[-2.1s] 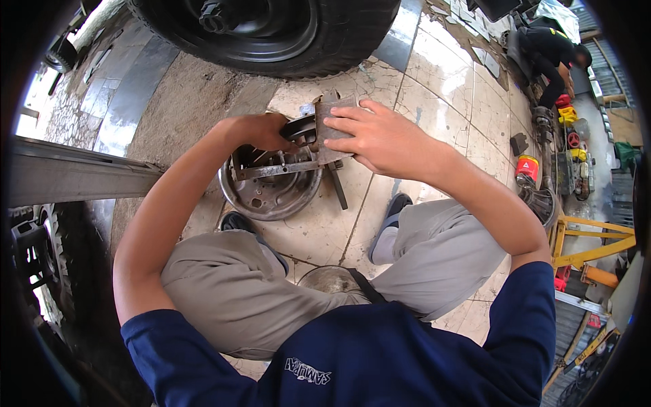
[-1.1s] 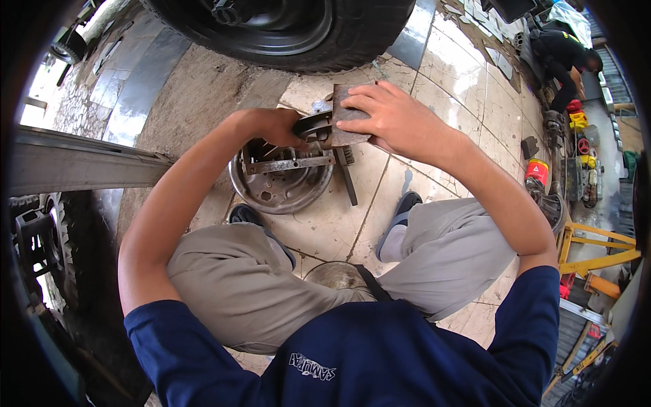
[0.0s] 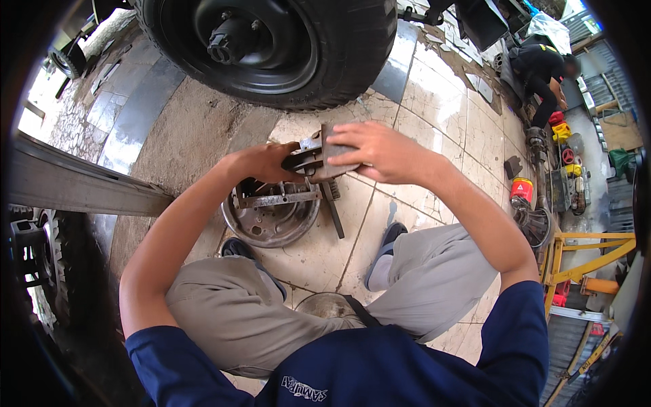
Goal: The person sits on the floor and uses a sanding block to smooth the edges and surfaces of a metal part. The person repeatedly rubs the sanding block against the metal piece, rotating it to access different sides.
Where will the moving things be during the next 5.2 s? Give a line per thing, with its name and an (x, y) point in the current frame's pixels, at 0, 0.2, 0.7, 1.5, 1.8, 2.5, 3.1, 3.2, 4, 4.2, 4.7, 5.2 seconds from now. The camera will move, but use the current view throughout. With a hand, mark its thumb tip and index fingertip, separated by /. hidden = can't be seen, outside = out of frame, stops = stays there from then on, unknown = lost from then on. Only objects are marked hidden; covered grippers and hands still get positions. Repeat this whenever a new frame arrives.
grey-brown sanding pad: (342, 149) (344, 146) (343, 150) (339, 153) (337, 152) (337, 150) (334, 155) (339, 147) (332, 147) (336, 149) (364, 188) (347, 176)
metal brake shoe assembly with crossbar: (292, 177) (293, 175) (294, 175) (291, 178) (289, 178) (288, 178) (287, 178) (288, 176) (288, 185) (289, 180) (309, 189) (294, 186)
left hand: (304, 183)/(296, 147) (307, 184)/(300, 132) (319, 140)/(317, 126) (312, 175)/(297, 145) (304, 184)/(293, 167) (301, 181)/(287, 168) (302, 180)/(286, 165) (302, 180)/(287, 167) (291, 197)/(281, 176) (287, 192)/(284, 170) (313, 201)/(314, 183) (300, 192)/(302, 173)
right hand: (359, 167)/(332, 160) (362, 168)/(335, 163) (358, 177)/(332, 167) (355, 177)/(331, 164) (351, 176)/(327, 165) (351, 176)/(328, 164) (354, 172)/(329, 164) (355, 170)/(329, 162) (345, 183)/(323, 168) (342, 185)/(318, 171) (363, 222)/(343, 201) (365, 199)/(335, 193)

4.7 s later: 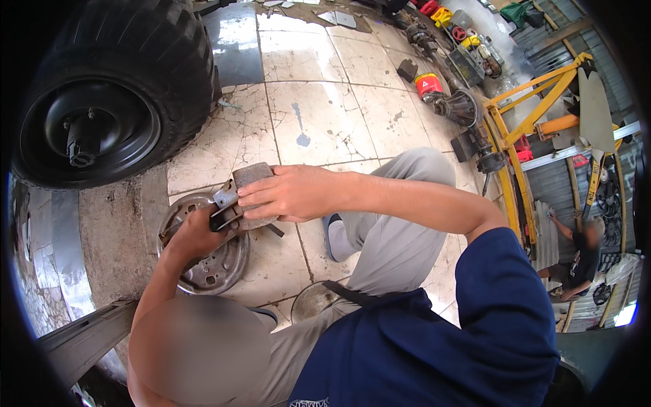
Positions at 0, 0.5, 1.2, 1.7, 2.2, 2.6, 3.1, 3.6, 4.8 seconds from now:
grey-brown sanding pad: (256, 193) (232, 196) (209, 182) (193, 174) (192, 161) (218, 146) (209, 150) (199, 154) (203, 181)
metal brake shoe assembly with crossbar: (219, 224) (205, 230) (196, 227) (195, 228) (195, 228) (194, 228) (195, 223) (196, 233) (193, 231)
left hand: (228, 232)/(220, 215) (213, 232)/(205, 214) (207, 238)/(193, 226) (196, 240)/(189, 232) (187, 240)/(180, 235) (189, 240)/(182, 233) (193, 233)/(182, 228) (200, 235)/(187, 223) (202, 227)/(185, 220)
right hand: (277, 223)/(246, 219) (262, 204)/(231, 219) (236, 197)/(204, 200) (214, 185)/(199, 180) (204, 170)/(189, 165) (234, 176)/(211, 178) (225, 152)/(205, 146) (224, 167)/(193, 179) (232, 201)/(206, 210)

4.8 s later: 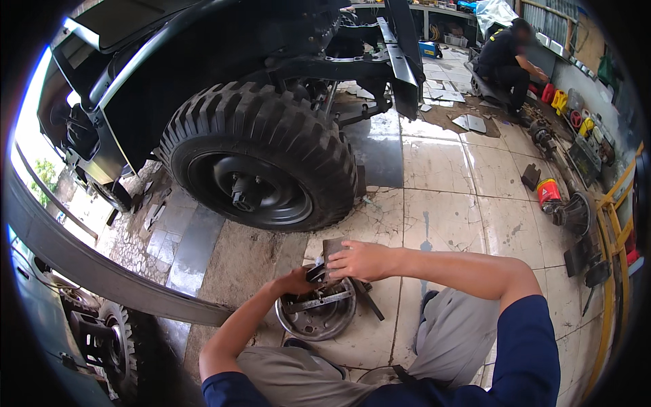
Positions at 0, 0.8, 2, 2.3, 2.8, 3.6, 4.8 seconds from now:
left hand: (324, 286)/(313, 277) (318, 286)/(312, 279) (328, 288)/(324, 281) (329, 287)/(325, 278) (327, 289)/(323, 278) (319, 287)/(314, 283) (301, 305)/(300, 277)

